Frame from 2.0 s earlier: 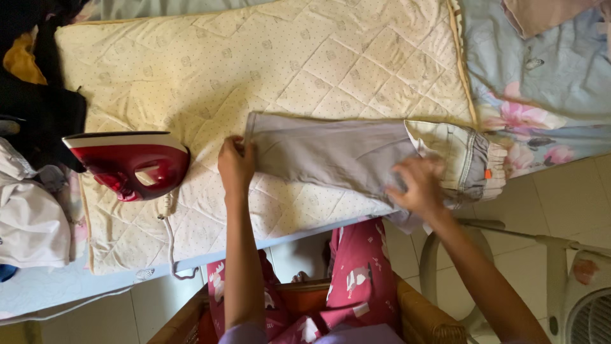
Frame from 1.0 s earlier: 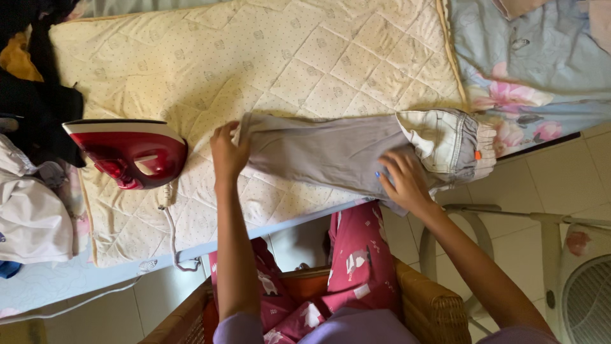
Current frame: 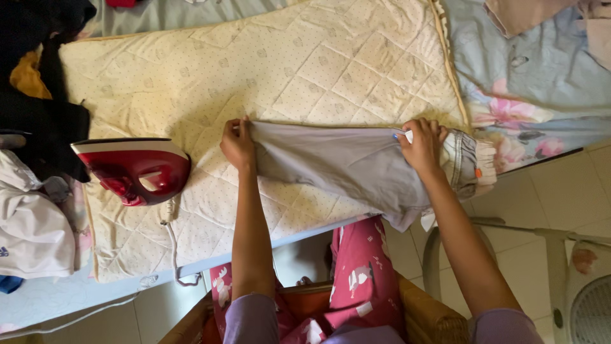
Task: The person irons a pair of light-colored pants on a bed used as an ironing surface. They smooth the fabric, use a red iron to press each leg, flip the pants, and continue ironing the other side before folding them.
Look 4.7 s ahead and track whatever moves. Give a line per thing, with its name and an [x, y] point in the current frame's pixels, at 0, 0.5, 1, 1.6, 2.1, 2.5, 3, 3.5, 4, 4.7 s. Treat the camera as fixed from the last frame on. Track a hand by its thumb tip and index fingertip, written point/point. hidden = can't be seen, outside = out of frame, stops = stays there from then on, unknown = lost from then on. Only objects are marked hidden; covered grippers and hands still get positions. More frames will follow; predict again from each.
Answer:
light gray pants: [370, 166] [374, 158] [375, 163] [371, 165] [371, 163] [373, 166] [371, 162] [376, 156] [372, 154] [368, 155]
left hand: [245, 118]/[244, 124] [254, 120]/[245, 121] [254, 120]/[244, 122] [255, 143]/[243, 134] [260, 180]/[242, 147] [294, 149]/[292, 125] [268, 154]/[250, 139] [264, 149]/[245, 135] [250, 116]/[246, 119] [248, 117]/[242, 119]
right hand: [397, 135]/[405, 129] [393, 127]/[399, 121] [430, 163]/[432, 155] [379, 219]/[375, 181] [395, 209]/[385, 205] [357, 161]/[349, 153] [342, 127]/[340, 120] [307, 114]/[307, 112] [304, 115]/[305, 114] [318, 170]/[321, 152]

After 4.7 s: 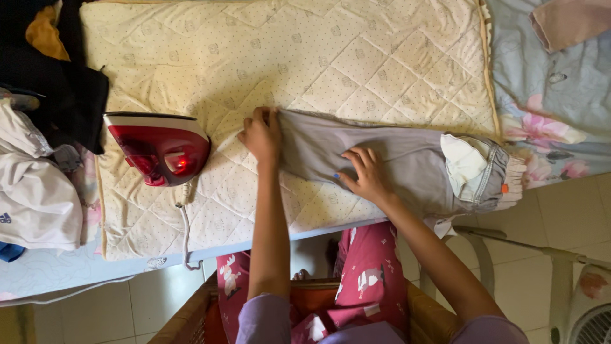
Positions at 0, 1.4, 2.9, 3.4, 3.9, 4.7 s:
left hand: [275, 109]/[268, 110] [368, 199]/[372, 192] [331, 194]/[331, 187] [301, 183]/[302, 177] [285, 182]/[284, 174] [276, 120]/[270, 123]
right hand: [341, 172]/[346, 154] [362, 123]/[362, 119] [357, 120]/[357, 116] [324, 114]/[324, 110] [289, 113]/[290, 110] [293, 114]/[296, 100]

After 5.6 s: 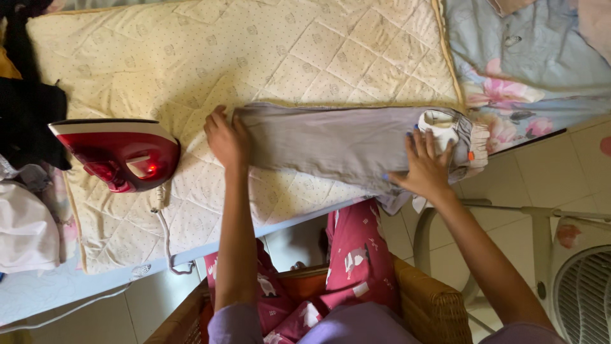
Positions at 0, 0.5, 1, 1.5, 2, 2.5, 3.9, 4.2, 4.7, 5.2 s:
left hand: [235, 115]/[229, 111] [249, 110]/[244, 105] [252, 113]/[245, 106] [279, 115]/[282, 105] [367, 177]/[363, 163] [369, 192]/[371, 182] [403, 203]/[414, 184] [374, 187]/[381, 178] [353, 190]/[359, 177] [317, 176]/[319, 170]
right hand: [386, 174]/[406, 135] [368, 127]/[361, 112] [383, 116]/[382, 106] [376, 113]/[377, 106] [365, 106]/[365, 102] [367, 105]/[367, 101] [420, 105]/[421, 102] [411, 105]/[411, 100] [380, 106]/[381, 101] [370, 105]/[367, 100]

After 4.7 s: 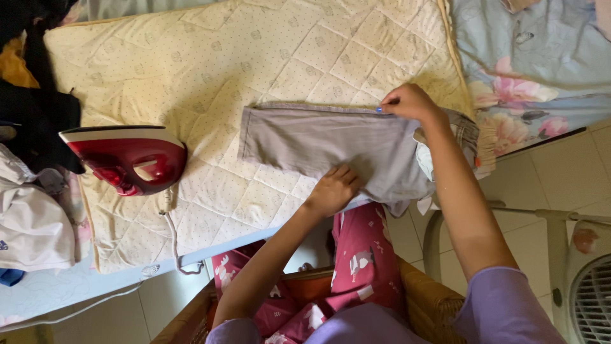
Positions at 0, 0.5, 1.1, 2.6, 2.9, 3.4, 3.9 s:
red iron: [128, 159] [128, 159] [128, 159] [128, 159] [128, 159] [128, 159] [130, 146]
left hand: [355, 193]/[360, 180] [318, 179]/[321, 173] [318, 193]/[319, 182] [238, 142]/[240, 133] [279, 143]/[265, 121] [177, 186]/[123, 213] [144, 157]/[126, 162]
right hand: [384, 108]/[385, 103] [373, 107]/[370, 102] [335, 111]/[336, 105] [319, 183]/[330, 142] [364, 152]/[374, 125] [374, 157]/[393, 126] [365, 162]/[373, 135]

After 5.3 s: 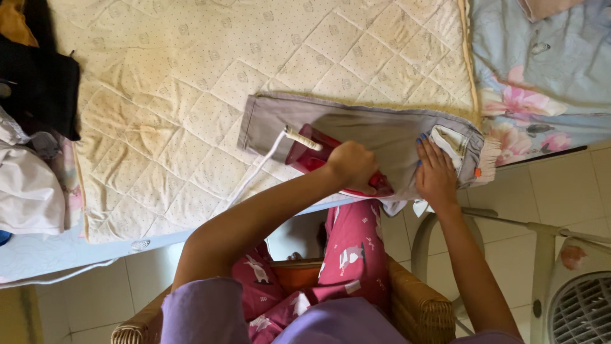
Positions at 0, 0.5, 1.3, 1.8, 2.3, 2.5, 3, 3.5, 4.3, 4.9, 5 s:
red iron: [336, 161] [251, 137] [289, 127] [272, 125] [276, 129] [333, 137] [377, 145] [404, 173] [358, 159] [401, 134] [379, 137]
left hand: [372, 197]/[357, 173] [289, 148]/[261, 126] [337, 120]/[314, 117] [314, 114]/[289, 114] [311, 139]/[283, 124] [369, 151]/[344, 127] [418, 169]/[388, 150] [441, 200]/[422, 189] [392, 174]/[370, 157] [443, 140]/[416, 127] [418, 146]/[387, 138]
right hand: [422, 165]/[420, 143] [425, 163]/[425, 140] [389, 154]/[398, 130] [390, 154]/[399, 131] [433, 167]/[460, 147] [441, 165]/[485, 150] [475, 169]/[498, 169] [481, 163]/[495, 159] [483, 163]/[494, 158] [487, 149]/[495, 146] [490, 147]/[496, 146]

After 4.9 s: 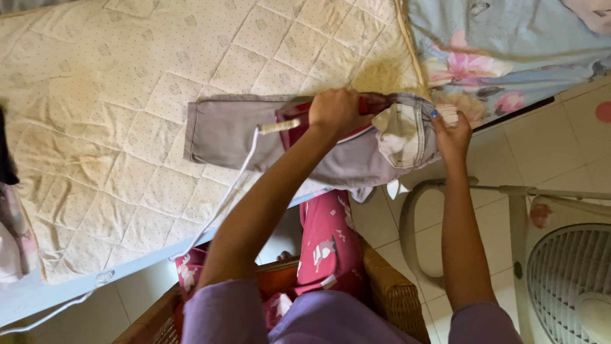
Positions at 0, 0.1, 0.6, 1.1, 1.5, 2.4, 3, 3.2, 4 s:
red iron: [332, 118] [312, 126] [310, 123] [232, 127] [321, 138] [243, 164] [218, 136] [172, 146] [51, 182]
left hand: [375, 118]/[348, 109] [353, 128]/[322, 124] [351, 124]/[324, 116] [268, 137]/[238, 123] [361, 163]/[343, 141] [280, 168]/[263, 158] [256, 120]/[231, 126] [209, 127]/[184, 140] [47, 204]/[26, 200]
right hand: [434, 116]/[442, 112] [437, 114]/[444, 112] [440, 114]/[450, 113] [440, 112]/[448, 111] [439, 113]/[446, 111] [440, 112]/[446, 109] [294, 152]/[297, 121] [296, 152]/[299, 123] [301, 149]/[306, 123]

